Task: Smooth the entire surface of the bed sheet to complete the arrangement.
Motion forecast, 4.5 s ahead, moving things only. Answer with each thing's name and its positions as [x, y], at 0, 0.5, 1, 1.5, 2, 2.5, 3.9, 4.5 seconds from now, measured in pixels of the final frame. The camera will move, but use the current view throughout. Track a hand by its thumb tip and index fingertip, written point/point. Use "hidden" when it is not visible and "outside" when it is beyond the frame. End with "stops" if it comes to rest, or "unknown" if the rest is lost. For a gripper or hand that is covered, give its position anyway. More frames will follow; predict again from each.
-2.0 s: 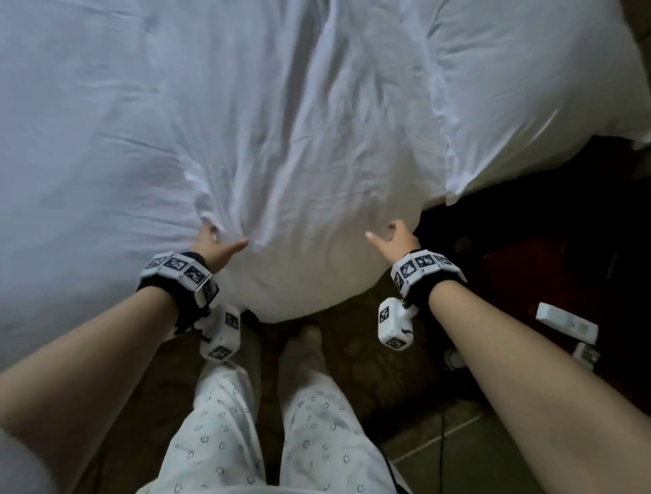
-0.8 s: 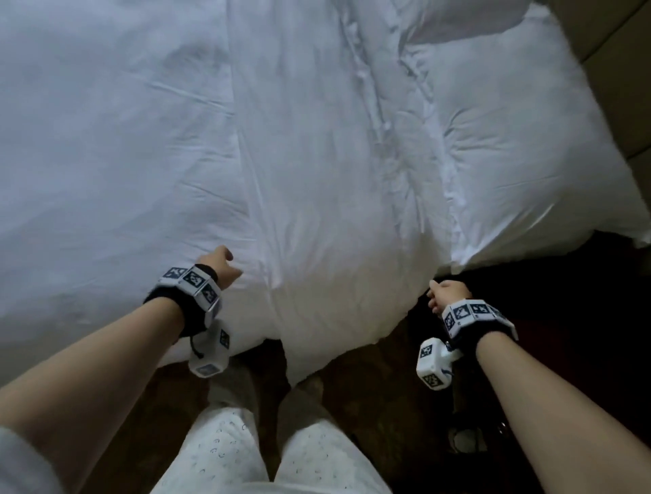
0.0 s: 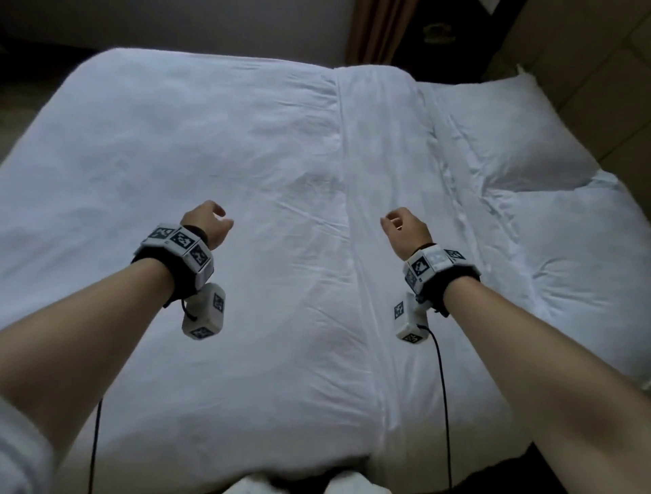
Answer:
white bed sheet (duvet): [259, 224] [259, 224] [259, 224] [234, 225] [220, 230] [227, 241] [206, 284] [222, 301]
left hand: [231, 217]/[222, 214] [217, 162]/[206, 161] [225, 184]/[214, 182] [208, 213]/[199, 214] [175, 221]/[166, 220] [180, 242]/[172, 238] [148, 363]/[131, 345] [150, 370]/[132, 352]
right hand: [382, 217]/[387, 219] [337, 145]/[346, 142] [314, 164]/[327, 155] [303, 187]/[317, 174] [241, 198]/[248, 184] [240, 232]/[246, 213] [196, 341]/[195, 312] [190, 384]/[189, 353]

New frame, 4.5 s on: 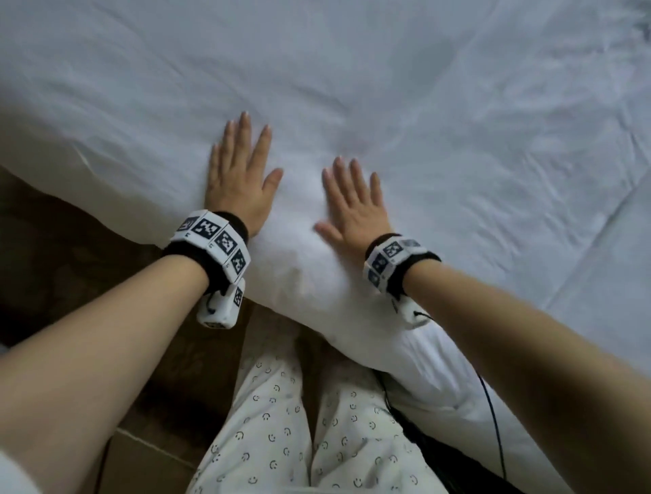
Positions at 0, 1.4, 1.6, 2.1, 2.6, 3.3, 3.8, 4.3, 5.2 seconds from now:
white bed sheet (duvet): [366, 122] [494, 58] [494, 58] [462, 0] outside outside outside outside outside
left hand: [277, 171]/[265, 125] [474, 107]/[467, 58] [503, 46]/outside outside outside [234, 8]/outside [275, 53]/[261, 2] [161, 70]/[118, 21] [221, 46]/[192, 5]
right hand: [310, 224]/[323, 178] [611, 169]/[647, 135] outside outside outside outside outside [285, 59]/[306, 15] [427, 62]/[447, 23]

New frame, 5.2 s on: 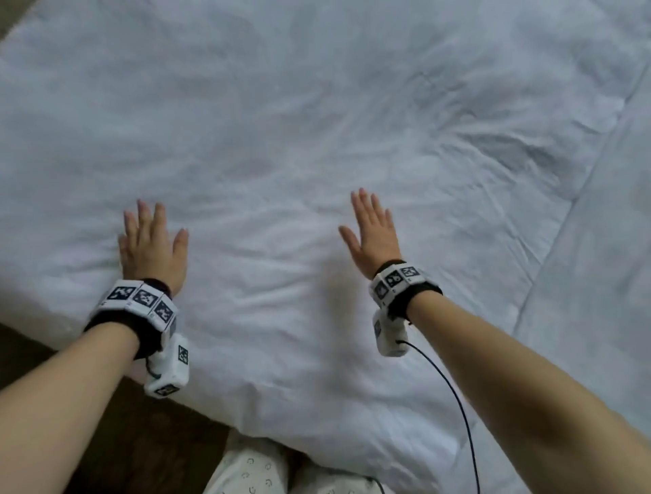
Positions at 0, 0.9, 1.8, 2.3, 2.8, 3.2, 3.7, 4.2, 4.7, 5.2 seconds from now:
white bed sheet (duvet): [336, 143] [391, 129] [369, 103] stops
left hand: [183, 231]/[161, 203] [314, 166]/[303, 132] [218, 178]/[197, 142] [192, 175]/[169, 126] outside outside outside outside outside outside
right hand: [344, 223]/[357, 191] [498, 140]/[530, 140] [417, 113]/[437, 88] [395, 142]/[424, 118] [130, 35]/[186, 5] outside [142, 34]/[195, 41] [101, 17]/[153, 43] outside outside/[386, 28]

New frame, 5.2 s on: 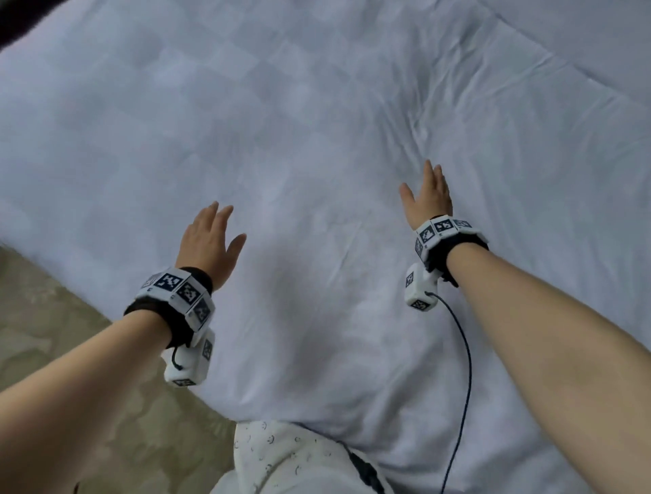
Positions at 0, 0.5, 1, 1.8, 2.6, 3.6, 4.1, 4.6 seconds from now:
white bed sheet (duvet): [346, 153] [303, 157] [319, 170] [293, 155] [307, 125] [286, 110] [255, 86] [228, 99]
left hand: [241, 232]/[226, 204] [202, 166]/[188, 144] [216, 136]/[208, 111] [226, 138]/[232, 119] [218, 80]/[213, 58] [184, 73]/[172, 49] [53, 104]/[25, 85] [36, 159]/[10, 142]
right hand: [402, 184]/[428, 161] [314, 137]/[333, 115] [372, 123]/[399, 104] [324, 114]/[349, 95] [390, 73]/[416, 60] [321, 65]/[346, 51] [113, 101]/[116, 81] [112, 204]/[100, 180]

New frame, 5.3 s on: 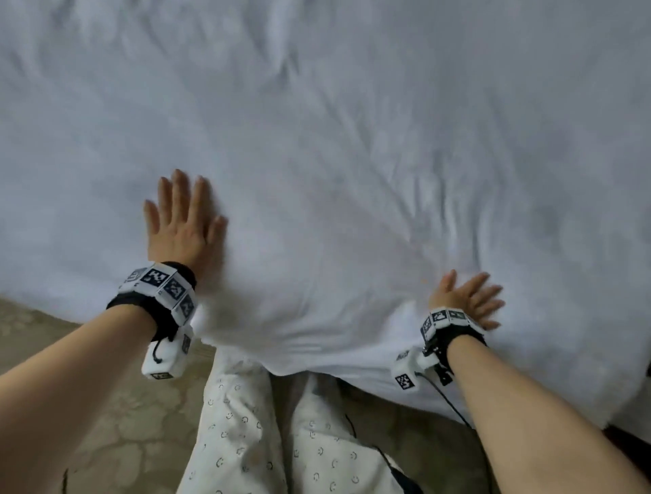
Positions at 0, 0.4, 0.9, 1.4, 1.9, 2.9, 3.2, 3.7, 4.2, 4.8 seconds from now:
white bed sheet (duvet): [325, 143] [422, 199] [464, 209] [455, 75] [412, 62] [481, 161] [520, 141] [536, 107] [570, 132] [592, 212]
left hand: [223, 216]/[202, 178] [366, 232]/[361, 191] [379, 254]/[384, 208] [393, 76]/[386, 31] [368, 49]/[364, 9] [451, 145]/[450, 108] [503, 138]/[494, 103] [470, 120]/[464, 89] [520, 150]/[507, 120] [570, 279]/[557, 238]
right hand: [449, 273]/[484, 274] [407, 270]/[432, 242] [558, 377]/[586, 395] [442, 128]/[474, 110] [423, 86]/[444, 69] [531, 166]/[546, 145] [624, 169]/outside [567, 118]/[581, 97] [611, 159]/[622, 147] [643, 316]/outside

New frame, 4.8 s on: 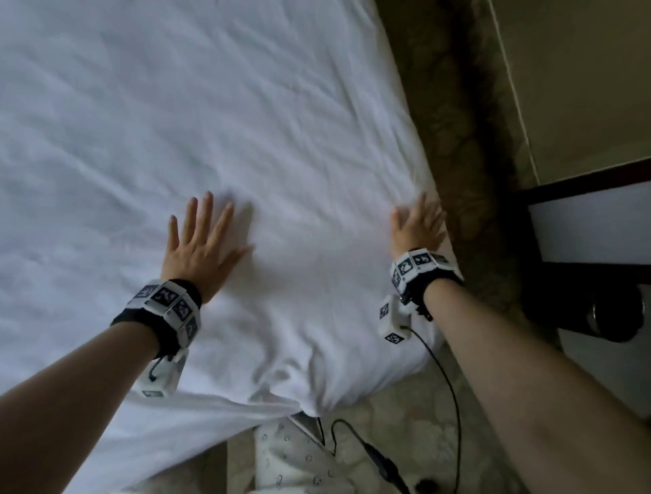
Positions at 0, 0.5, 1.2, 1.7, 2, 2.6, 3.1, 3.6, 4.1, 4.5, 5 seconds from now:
white bed sheet (duvet): [214, 163] [202, 247] [75, 333] outside outside outside outside outside outside outside outside
left hand: [246, 248]/[226, 203] [226, 398]/[233, 342] outside [17, 429]/outside outside outside outside outside outside outside outside
right hand: [395, 209]/[424, 193] [395, 330]/[429, 331] [334, 375]/[373, 382] [96, 337]/[114, 291] [271, 324]/[298, 315] outside outside outside outside outside outside

